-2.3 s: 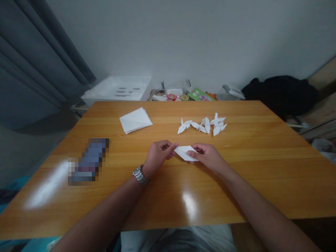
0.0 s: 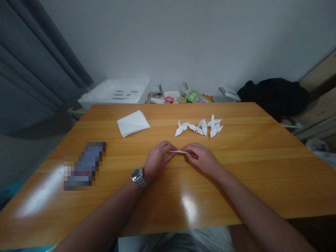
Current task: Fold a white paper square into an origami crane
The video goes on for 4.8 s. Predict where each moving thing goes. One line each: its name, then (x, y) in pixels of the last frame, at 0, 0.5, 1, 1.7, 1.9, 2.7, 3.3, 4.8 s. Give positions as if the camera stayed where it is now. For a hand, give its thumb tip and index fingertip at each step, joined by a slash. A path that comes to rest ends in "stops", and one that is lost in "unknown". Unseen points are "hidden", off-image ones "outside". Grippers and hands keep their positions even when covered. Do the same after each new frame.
left hand: (177, 153)/(178, 153) (182, 164)/(185, 153) (179, 159)/(181, 148) (173, 157)/(178, 154) (173, 157)/(178, 154) (177, 160)/(181, 159) (178, 158)/(180, 155) (177, 148)/(176, 150)
right hand: (187, 154)/(184, 154) (189, 153)/(181, 150) (185, 156)/(182, 149) (185, 156)/(183, 155) (186, 157)/(185, 156) (184, 164)/(183, 165) (185, 156)/(185, 158) (184, 150)/(185, 152)

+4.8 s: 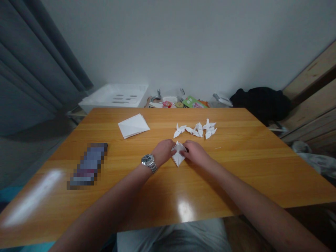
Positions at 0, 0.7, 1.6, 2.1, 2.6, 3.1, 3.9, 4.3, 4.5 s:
left hand: (175, 150)/(174, 151) (172, 150)/(172, 147) (175, 148)/(179, 143) (175, 152)/(174, 148) (180, 148)/(179, 149) (180, 150)/(180, 150) (177, 154)/(180, 148) (179, 150)/(179, 150) (178, 151)/(178, 151)

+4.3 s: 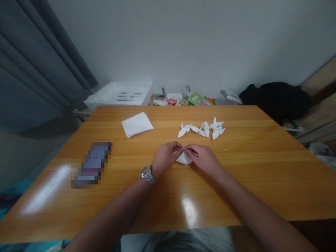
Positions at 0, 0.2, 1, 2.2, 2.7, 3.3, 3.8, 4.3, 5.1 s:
right hand: (186, 151)/(183, 151) (187, 152)/(185, 154) (188, 151)/(184, 148) (190, 150)/(188, 150) (192, 150)/(190, 152) (191, 150)/(188, 155) (189, 151)/(187, 155) (187, 154)/(187, 158) (188, 153)/(188, 157)

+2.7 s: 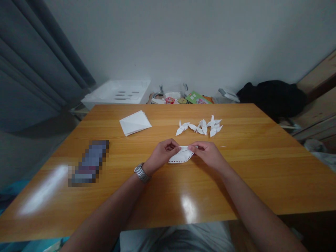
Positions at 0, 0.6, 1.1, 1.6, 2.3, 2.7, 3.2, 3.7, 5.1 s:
right hand: (189, 148)/(188, 150) (188, 148)/(185, 153) (186, 149)/(185, 153) (185, 152)/(184, 156) (185, 151)/(186, 155) (186, 151)/(186, 156) (186, 153)/(185, 156) (187, 151)/(185, 155) (189, 154)/(190, 162)

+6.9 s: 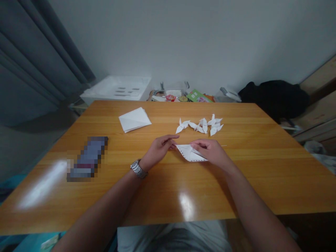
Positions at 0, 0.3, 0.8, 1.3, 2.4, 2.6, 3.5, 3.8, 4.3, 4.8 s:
partly folded white origami paper: (190, 153) (188, 158) (186, 152) (180, 141) (183, 148) (183, 152) stops
left hand: (175, 140)/(179, 137) (183, 150)/(184, 148) (180, 148)/(180, 149) (174, 143)/(174, 143) (182, 147)/(178, 141) (183, 149)/(181, 142) (181, 149)/(182, 149) (179, 147)/(181, 146) (184, 147)/(183, 146) (183, 147)/(182, 147)
right hand: (192, 145)/(189, 148) (189, 150)/(186, 153) (194, 140)/(190, 136) (188, 144)/(188, 141) (187, 146)/(185, 147) (187, 148)/(184, 149) (185, 148)/(185, 151) (185, 148)/(182, 147) stops

